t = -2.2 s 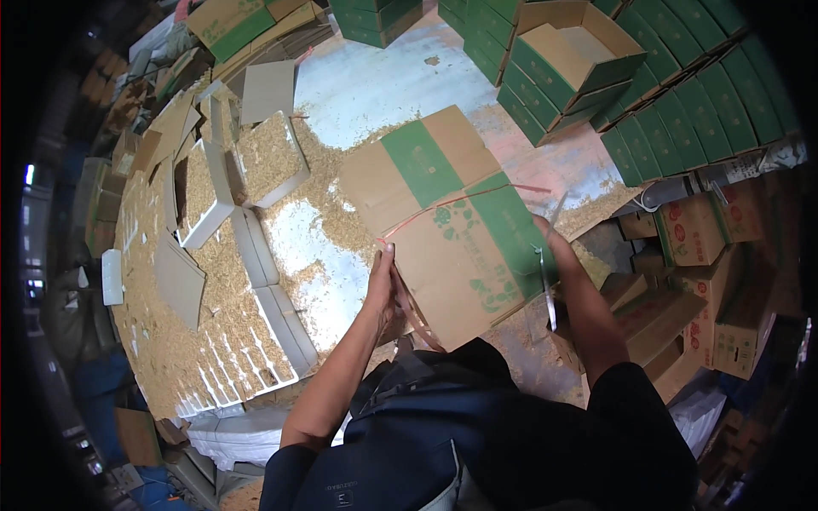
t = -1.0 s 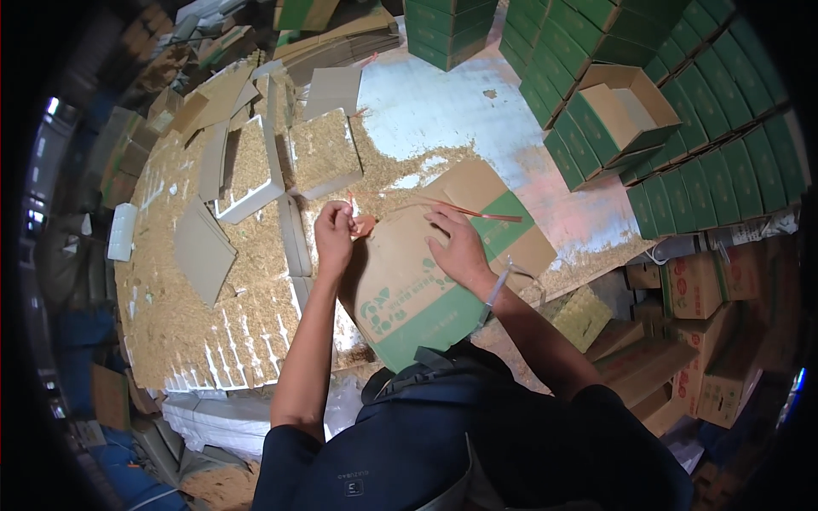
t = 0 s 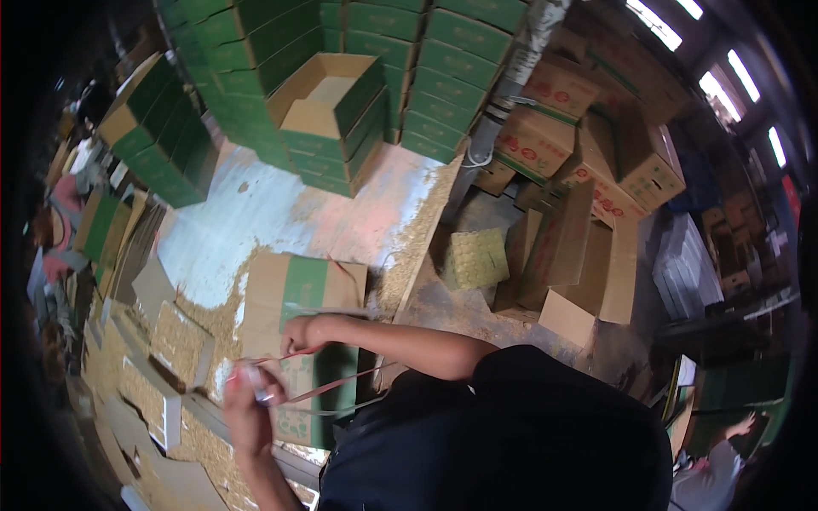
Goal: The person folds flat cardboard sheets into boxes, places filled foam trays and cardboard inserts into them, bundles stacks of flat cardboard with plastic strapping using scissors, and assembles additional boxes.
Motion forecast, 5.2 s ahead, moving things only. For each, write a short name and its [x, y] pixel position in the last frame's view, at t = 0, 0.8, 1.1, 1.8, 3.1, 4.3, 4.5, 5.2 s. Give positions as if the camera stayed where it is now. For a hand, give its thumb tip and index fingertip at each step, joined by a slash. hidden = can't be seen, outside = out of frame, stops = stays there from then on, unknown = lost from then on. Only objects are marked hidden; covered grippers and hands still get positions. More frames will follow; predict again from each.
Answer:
stack of flat green and brown cartons: [304, 332] [304, 332] [304, 332] [304, 332] [304, 332] [285, 355] [298, 349] [294, 353]
red plastic strapping: [281, 370] [294, 337] [240, 349] [301, 368] [457, 284] hidden hidden hidden
left hand: [251, 372]/[266, 380] [242, 358]/[248, 361] [238, 332]/[250, 341] [300, 360]/[310, 371] [443, 295]/[448, 287] [288, 432]/[267, 437] [297, 424]/[285, 427] [259, 415]/[258, 412]
right hand: [302, 351]/[289, 355] [307, 354]/[321, 369] [294, 382]/[298, 378] [323, 376]/[341, 385] [469, 270]/[469, 276] [432, 240]/[426, 222] [342, 253]/[336, 238] [335, 276]/[335, 287]

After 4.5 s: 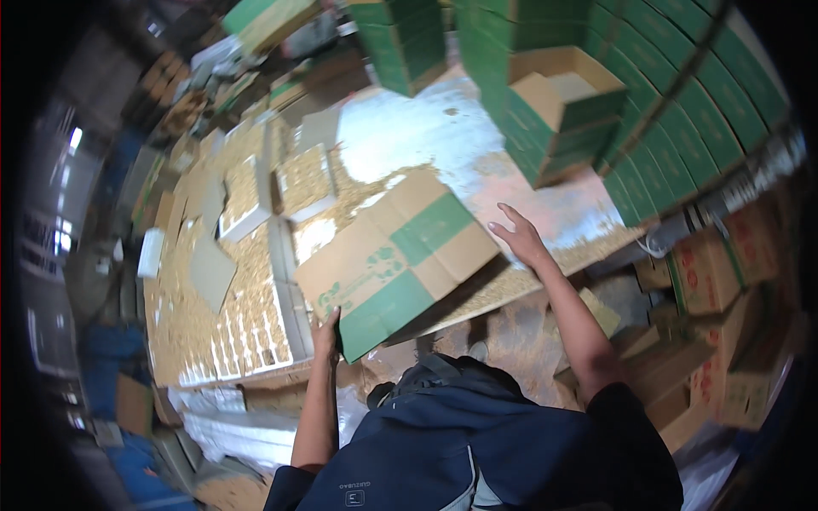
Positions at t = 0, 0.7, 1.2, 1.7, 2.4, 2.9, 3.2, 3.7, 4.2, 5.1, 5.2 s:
stack of flat green and brown cartons: [396, 262] [383, 261] [372, 257] [279, 260] stops
green and brown cardboard box: hidden [385, 260] [371, 252] [330, 255] [354, 259] [333, 251] [351, 249] [380, 246] [379, 262] [379, 277] [381, 286]
left hand: [339, 308]/[328, 302] [319, 276]/[321, 274] [311, 280]/[294, 268] [238, 278]/[255, 281] [270, 299]/[276, 291] [264, 268]/[256, 230] [349, 289]/[334, 235] [337, 280]/[319, 258] [349, 277]/[321, 243] [301, 264]/[320, 256] [315, 274]/[331, 268]
right hand: [495, 224]/[500, 209] [474, 236]/[467, 245] [446, 220]/[454, 201] [456, 168]/[463, 146] [469, 212]/[481, 158] [411, 209]/[384, 157] [380, 192]/[395, 146] [435, 201]/[434, 191] [444, 235]/[442, 231] [432, 237]/[446, 213] [428, 274]/[442, 219]

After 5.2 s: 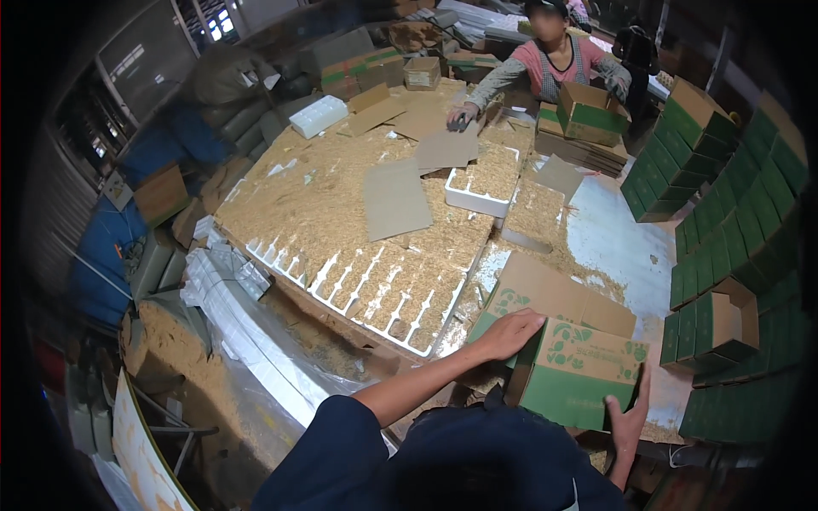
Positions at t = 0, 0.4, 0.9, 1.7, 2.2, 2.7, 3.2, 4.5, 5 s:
green and brown cardboard box: [582, 373] [579, 364] [570, 340] [567, 330] [565, 322] [577, 327] [545, 322] [544, 383] [554, 380]
white foam tray filled with husks: [483, 176] [483, 176] [483, 176] [483, 176] [497, 177] [594, 229] [607, 334] [568, 331] [564, 335]
left hand: [540, 320]/[545, 323] [542, 316]/[548, 315] [527, 289]/[519, 303] unknown
right hand: [619, 391]/[652, 365] [608, 409]/[627, 377] [639, 322]/[635, 313] [514, 194]/[526, 199] [515, 194]/[513, 200] [653, 236]/[637, 234] [667, 336]/[653, 326] [631, 319]/[620, 315] [620, 329]/[611, 318]

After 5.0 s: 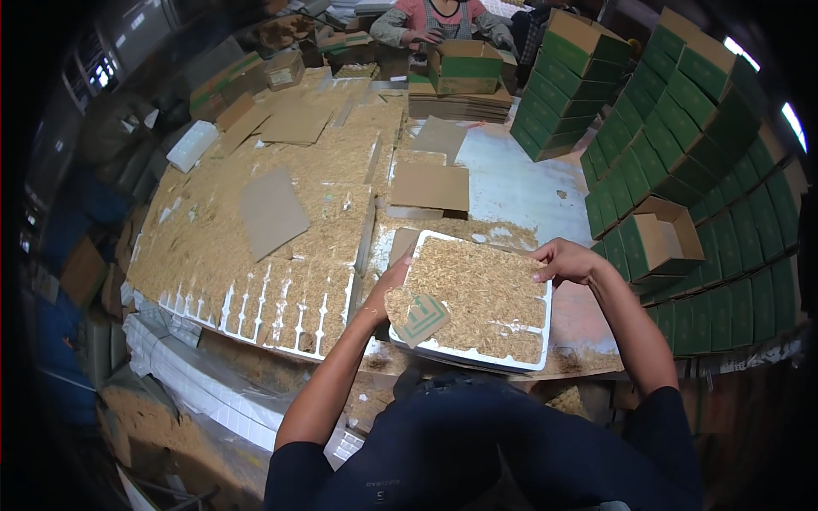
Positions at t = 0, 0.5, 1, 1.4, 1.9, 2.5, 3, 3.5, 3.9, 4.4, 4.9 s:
green and brown cardboard box: [460, 364] [478, 296] [469, 295] [469, 295] [490, 345] [474, 312] [481, 307] [477, 310] [458, 301] [486, 296] [663, 222]
white foam tray filled with husks: [476, 300] [473, 309] [491, 348] [491, 348] [491, 348] [491, 348] [491, 348] hidden hidden hidden hidden
plain brown cardboard insert sheet: [431, 187] [431, 187] [431, 185] [432, 179] [509, 272] [495, 309] [503, 312] [550, 307] [550, 307] [550, 307] hidden
left hand: [413, 259]/[421, 253] [410, 235]/[413, 231] [414, 219]/[413, 203] [406, 197]/[409, 196] [446, 319]/[451, 319] [437, 361]/[448, 355] [454, 344]/[483, 296] [431, 293]/[452, 261] [410, 320]/[403, 266] [417, 293]/[419, 284] [617, 200]/[617, 212]
right hand: [533, 282]/[520, 272] [535, 276]/[522, 270] [540, 296]/[539, 281] [555, 358]/[555, 346] [553, 307]/[563, 287] [530, 303]/[537, 285] [525, 302]/[532, 285] [513, 306]/[514, 292] [478, 312]/[514, 287] [530, 304]/[539, 283] [704, 245]/[707, 243]

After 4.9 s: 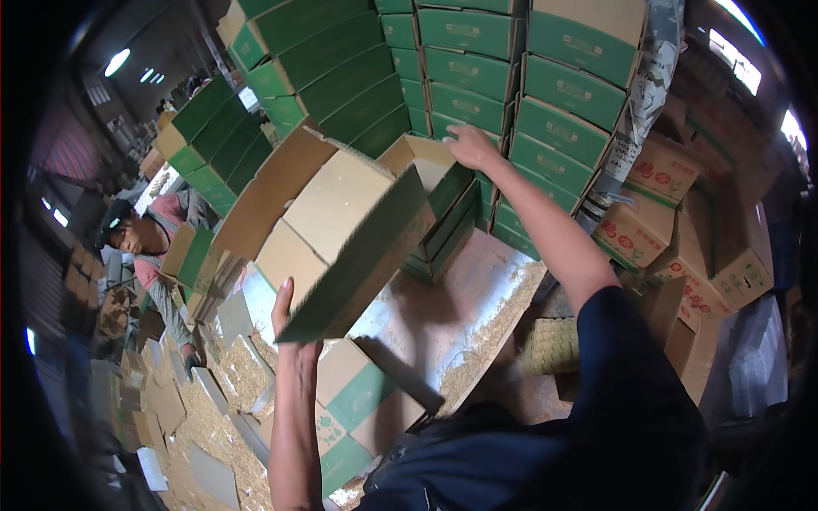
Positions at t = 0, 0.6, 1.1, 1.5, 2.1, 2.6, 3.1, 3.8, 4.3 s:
green and brown cardboard box: [332, 236] [392, 168] [390, 169] [399, 169] [389, 183] stops
green and brown cardboard box: hidden hidden hidden hidden [336, 424] [338, 426] [297, 427] [320, 437] [326, 446]
left hand: [286, 280]/[311, 272] [347, 203]/[361, 197] [356, 206]/[363, 207] [378, 200]/[365, 220] [314, 448]/[284, 451] [292, 456]/[279, 458] [259, 472]/[253, 470] [282, 494]/[284, 486] [292, 497]/[281, 480]
right hand: [442, 141]/[448, 130] [452, 167]/[453, 168] [451, 186]/[454, 189] [459, 197]/[455, 175] [387, 376]/[384, 351] [384, 369]/[380, 344] [336, 336]/[331, 321] [346, 331]/[353, 299] [381, 364]/[353, 320]

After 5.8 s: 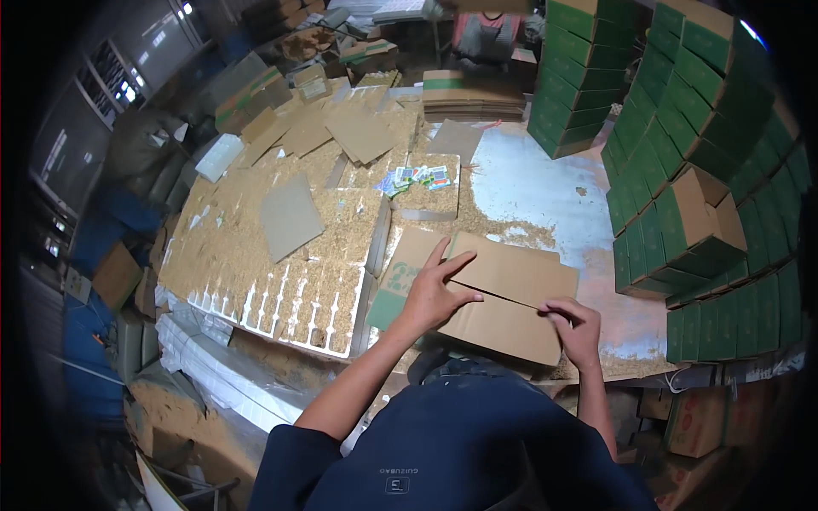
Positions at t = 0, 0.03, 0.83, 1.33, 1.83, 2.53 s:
green and brown cardboard box: [505, 298] [508, 299] [508, 316] [513, 290] stops
white foam tray filled with husks: [330, 307] [330, 307] [330, 307] [330, 307] [337, 314] [312, 320]
left hand: [477, 295]/[454, 235] [479, 296]/[461, 244] [444, 261]/[453, 286] [449, 286]/[453, 295] [336, 347]/[341, 349] [313, 372]/[318, 363]
right hand: [553, 312]/[548, 295] [561, 315]/[558, 296] [573, 315]/[587, 278] [557, 240]/[569, 243] [550, 228]/[564, 238] [537, 237]/[554, 244]

